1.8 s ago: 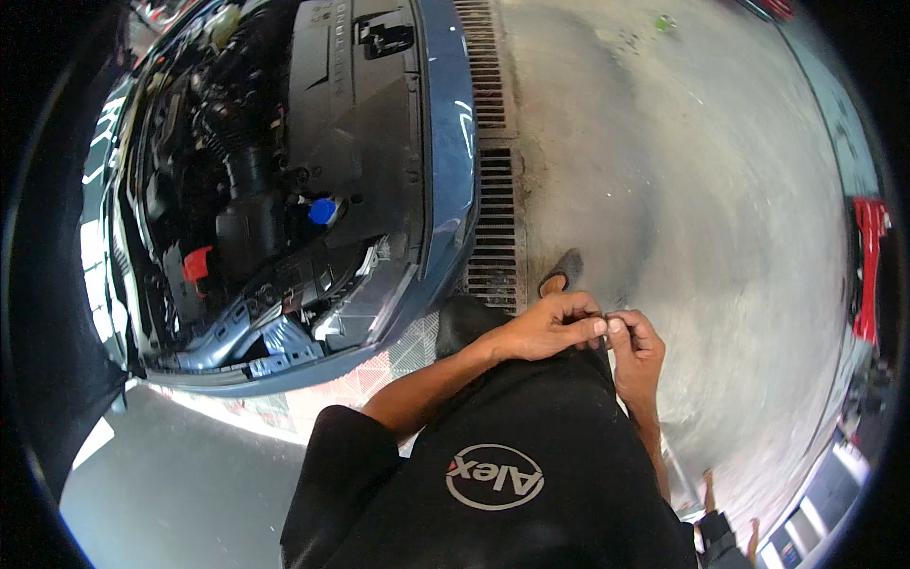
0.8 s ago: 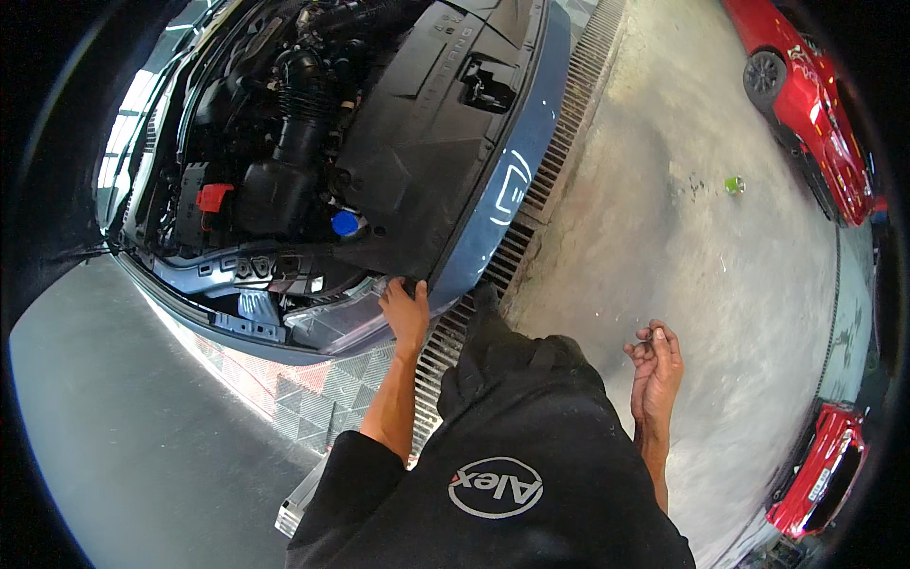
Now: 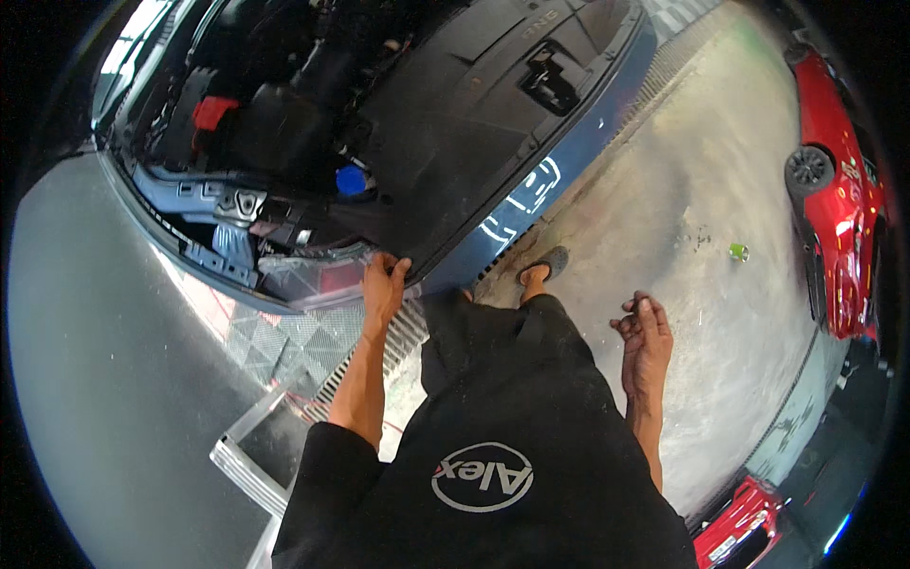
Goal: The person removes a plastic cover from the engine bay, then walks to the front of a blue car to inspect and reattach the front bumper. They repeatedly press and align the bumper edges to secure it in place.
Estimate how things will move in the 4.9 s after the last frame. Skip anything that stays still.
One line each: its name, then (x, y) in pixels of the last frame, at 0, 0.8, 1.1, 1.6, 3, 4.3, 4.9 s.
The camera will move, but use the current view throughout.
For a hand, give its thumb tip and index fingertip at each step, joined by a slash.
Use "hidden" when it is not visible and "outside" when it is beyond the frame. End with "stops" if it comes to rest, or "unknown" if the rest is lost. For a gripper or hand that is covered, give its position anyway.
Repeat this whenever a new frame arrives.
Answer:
small black plastic push clip: (640, 297) (631, 269) (627, 258) (620, 265) (420, 435) (404, 403) (474, 451)
left hand: (407, 261)/(396, 264) (379, 275)/(377, 268) (388, 278)/(385, 278) (392, 280)/(383, 266) (382, 268)/(371, 243) (375, 256)/(389, 234) (391, 254)/(386, 245)

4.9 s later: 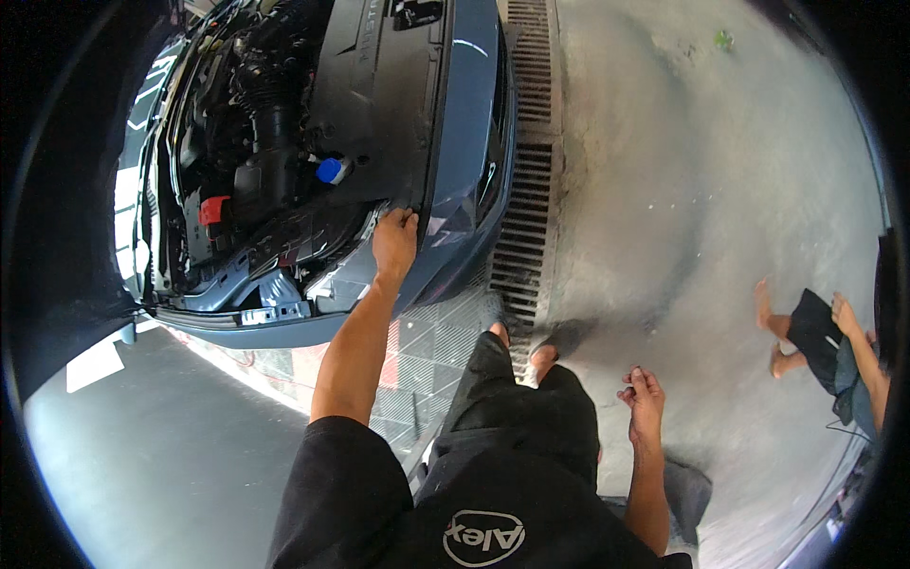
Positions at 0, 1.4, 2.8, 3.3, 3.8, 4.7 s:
small black plastic push clip: (633, 374) (739, 81) outside outside stops
small black plastic rivet: hidden hidden outside (406, 23) (407, 30) (406, 32)
left hand: (414, 214)/(409, 214) (452, 86)/(436, 91) outside (407, 16)/(405, 25) (406, 25)/(407, 33) (406, 27)/(407, 35)
right hand: (637, 370)/(630, 367) (742, 77)/(736, 84) outside outside outside outside

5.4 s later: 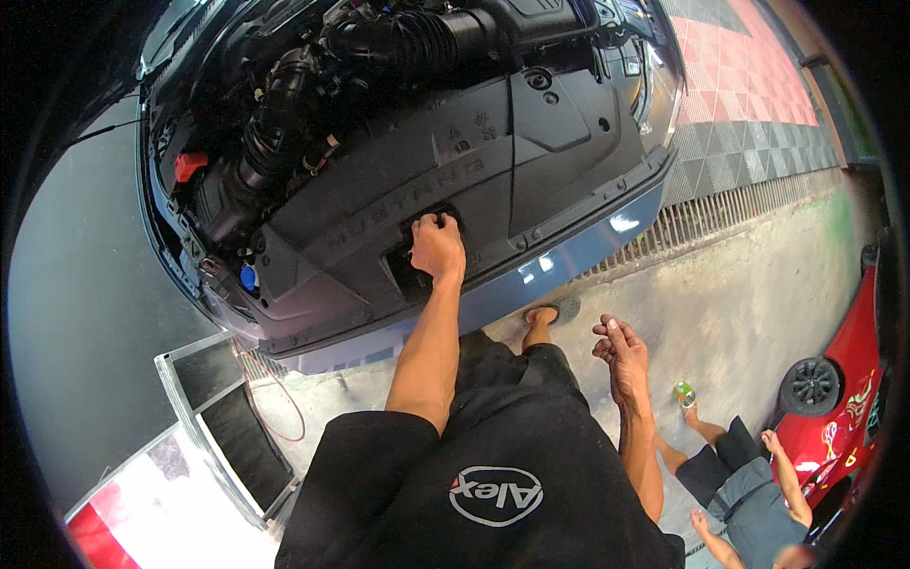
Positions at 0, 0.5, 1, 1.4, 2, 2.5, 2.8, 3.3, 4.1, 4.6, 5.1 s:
small black plastic push clip: (606, 319) (613, 317) (568, 312) (564, 323) (554, 321) (556, 373) (548, 374) (529, 362) (562, 389) (636, 383) (687, 394)
small black plastic rivet: (439, 219) (433, 222) (524, 292) (557, 322) hidden hidden hidden hidden hidden hidden hidden
left hand: (444, 216)/(436, 222) (439, 220)/(429, 225) (526, 300)/(519, 288) (557, 335)/(558, 316) (542, 332)/(547, 311) (539, 380)/(550, 365) (530, 383)/(543, 369) (519, 367)/(523, 363) (548, 396)/(562, 386) (630, 388)/(642, 377) (682, 397)/(693, 387)
right hand: (612, 322)/(602, 320) (620, 319)/(608, 317) (575, 314)/(570, 305) (573, 322)/(569, 319) (563, 323)/(556, 319) (560, 381)/(564, 371) (556, 381)/(556, 372) (530, 376)/(536, 364) (559, 392)/(564, 379) (631, 388)/(634, 375) (677, 396)/(689, 388)

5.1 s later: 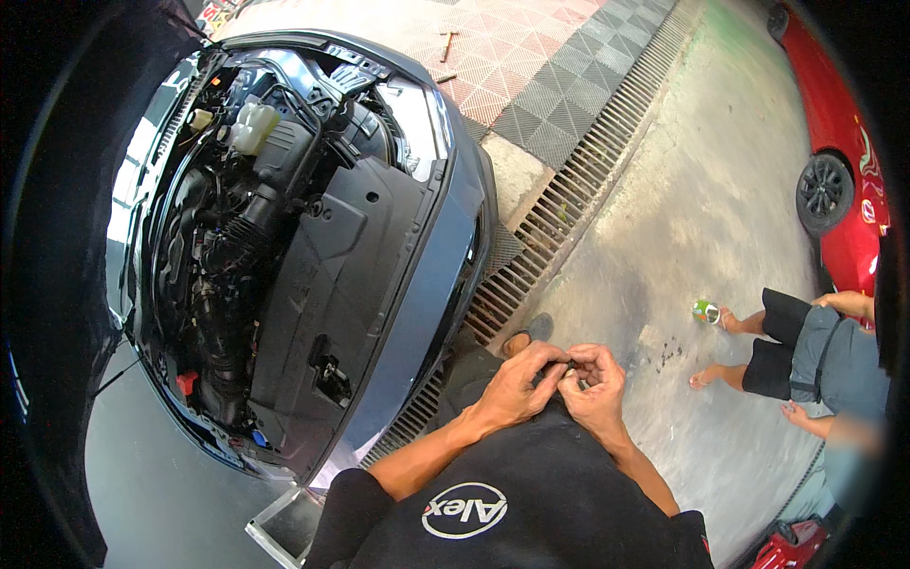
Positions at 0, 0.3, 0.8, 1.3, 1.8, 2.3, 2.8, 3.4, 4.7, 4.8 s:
small black plastic push clip: (570, 364) (602, 357) (659, 303) (676, 171) (634, 105) (637, 81) (658, 86) (670, 115) (590, 431) (578, 438)
left hand: (561, 372)/(565, 356) (596, 364)/(599, 351) (650, 307)/(653, 294) (668, 169)/(666, 162) (632, 107)/(625, 105) (639, 84)/(626, 84) (662, 90)/(650, 92) (675, 118)/(663, 120) (597, 425)/(588, 426) (585, 434)/(576, 436)
right hand: (566, 371)/(572, 356) (599, 366)/(608, 352) (655, 316)/(660, 297) (680, 189)/(677, 167) (645, 117)/(633, 99) (645, 88)/(632, 78) (665, 93)/(652, 83) (676, 123)/(661, 113) (602, 424)/(590, 432) (591, 433)/(577, 441)

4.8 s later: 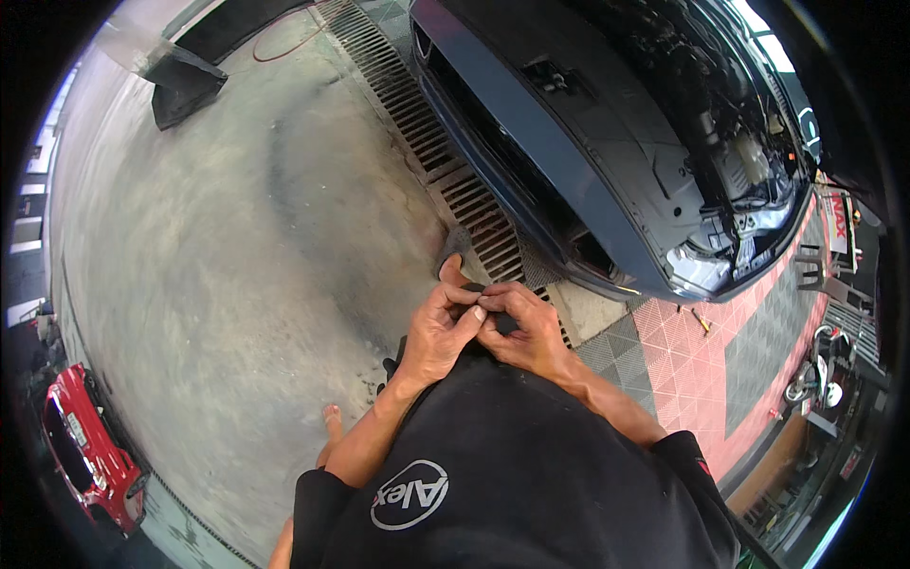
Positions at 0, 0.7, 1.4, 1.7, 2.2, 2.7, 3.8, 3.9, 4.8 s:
small black plastic push clip: (479, 300) (447, 145) (454, 68) (442, 64) (411, 84) (378, 128) (280, 283) (284, 270) (255, 178)
left hand: (478, 308)/(476, 298) (441, 151)/(439, 146) (432, 66)/(450, 52) (414, 64)/(440, 46) (399, 82)/(417, 70) (376, 119)/(386, 130) (271, 275)/(288, 280) (276, 262)/(293, 271) (255, 159)/(266, 180)
right hand: (480, 316)/(486, 300) (449, 157)/(451, 140) (450, 76)/(461, 70) (438, 74)/(448, 69) (412, 86)/(417, 95) (366, 130)/(385, 136) (272, 282)/(284, 289) (273, 272)/(285, 275) (251, 183)/(258, 187)

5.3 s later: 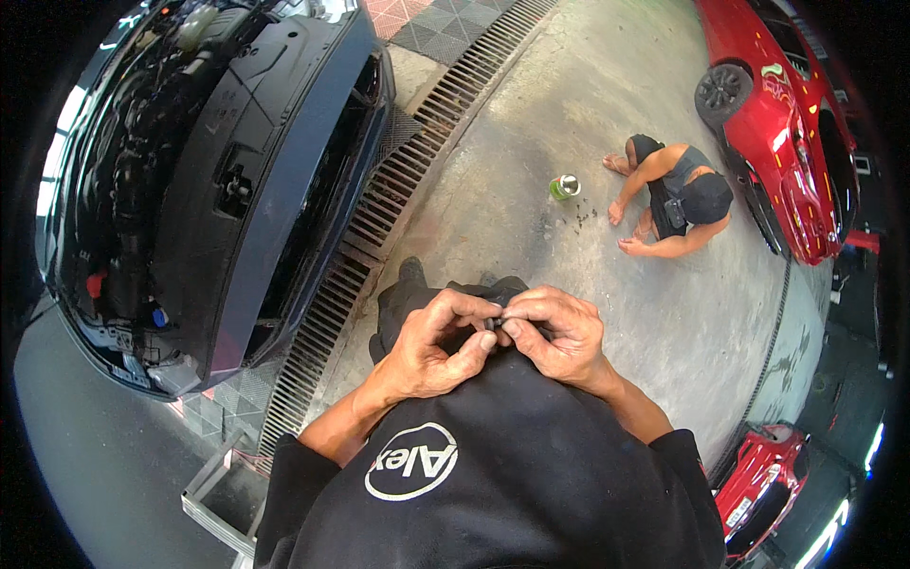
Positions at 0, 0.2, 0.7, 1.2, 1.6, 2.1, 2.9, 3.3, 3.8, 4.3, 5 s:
small black plastic push clip: (496, 323) (501, 312) (515, 304) (519, 287) (537, 292) (547, 293) (545, 292) (533, 288) (541, 286) (478, 308) (375, 200)
left hand: (488, 336)/(493, 311) (491, 328)/(494, 300) (496, 314)/(508, 289) (506, 294)/(512, 286) (525, 297)/(522, 290) (542, 308)/(537, 300) (544, 299)/(537, 287) (532, 288)/(527, 282) (546, 309)/(541, 280) (474, 328)/(455, 310) (366, 211)/(372, 196)
right hand: (508, 323)/(509, 313) (514, 315)/(512, 306) (526, 319)/(535, 303) (533, 325)/(544, 296) (553, 318)/(565, 295) (554, 312)/(565, 293) (551, 304)/(559, 286) (539, 303)/(546, 285) (553, 284)/(548, 280) (488, 295)/(472, 288) (387, 197)/(380, 200)

